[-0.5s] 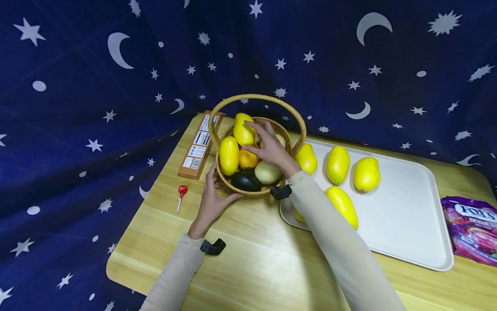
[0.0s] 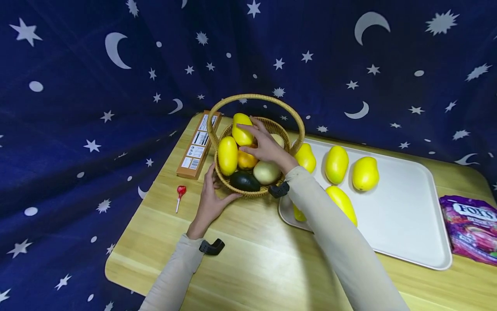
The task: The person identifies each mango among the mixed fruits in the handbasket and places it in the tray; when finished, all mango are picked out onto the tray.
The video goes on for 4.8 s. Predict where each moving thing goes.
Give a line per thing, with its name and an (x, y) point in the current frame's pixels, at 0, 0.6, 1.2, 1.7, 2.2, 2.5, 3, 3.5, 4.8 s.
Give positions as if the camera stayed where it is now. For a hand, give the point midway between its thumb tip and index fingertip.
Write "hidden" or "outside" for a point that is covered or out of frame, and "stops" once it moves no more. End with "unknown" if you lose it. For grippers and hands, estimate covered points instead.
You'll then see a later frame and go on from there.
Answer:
yellow mango: (242, 130) (247, 133) (262, 140) (272, 152) (288, 159) (298, 165) (312, 174) (330, 179) (369, 208)
right hand: (243, 136) (250, 139) (266, 148) (276, 162) (295, 171) (304, 179) (322, 190) (337, 195) (379, 223)

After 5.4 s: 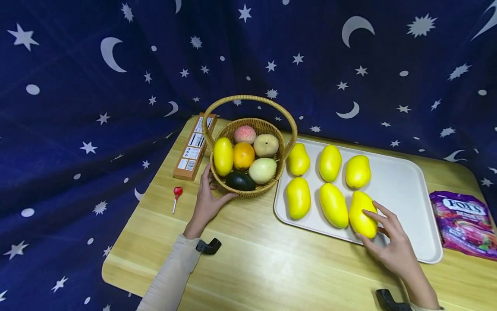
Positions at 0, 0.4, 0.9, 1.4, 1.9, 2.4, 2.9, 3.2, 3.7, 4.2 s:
right hand: (372, 227) (371, 228) (370, 226) (369, 226) (358, 209) (319, 194) (274, 177) (253, 167) (226, 160) (222, 163)

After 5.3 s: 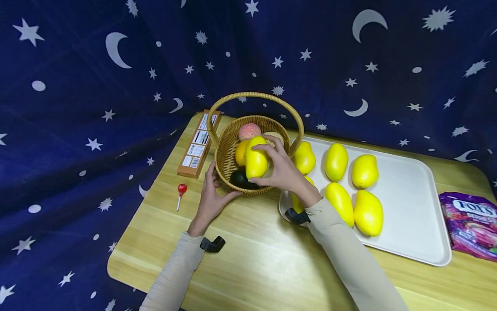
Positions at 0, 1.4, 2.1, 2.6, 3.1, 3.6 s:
yellow mango: (257, 158) (354, 170) (402, 178) stops
right hand: (257, 166) (361, 178) (410, 180) (405, 180) stops

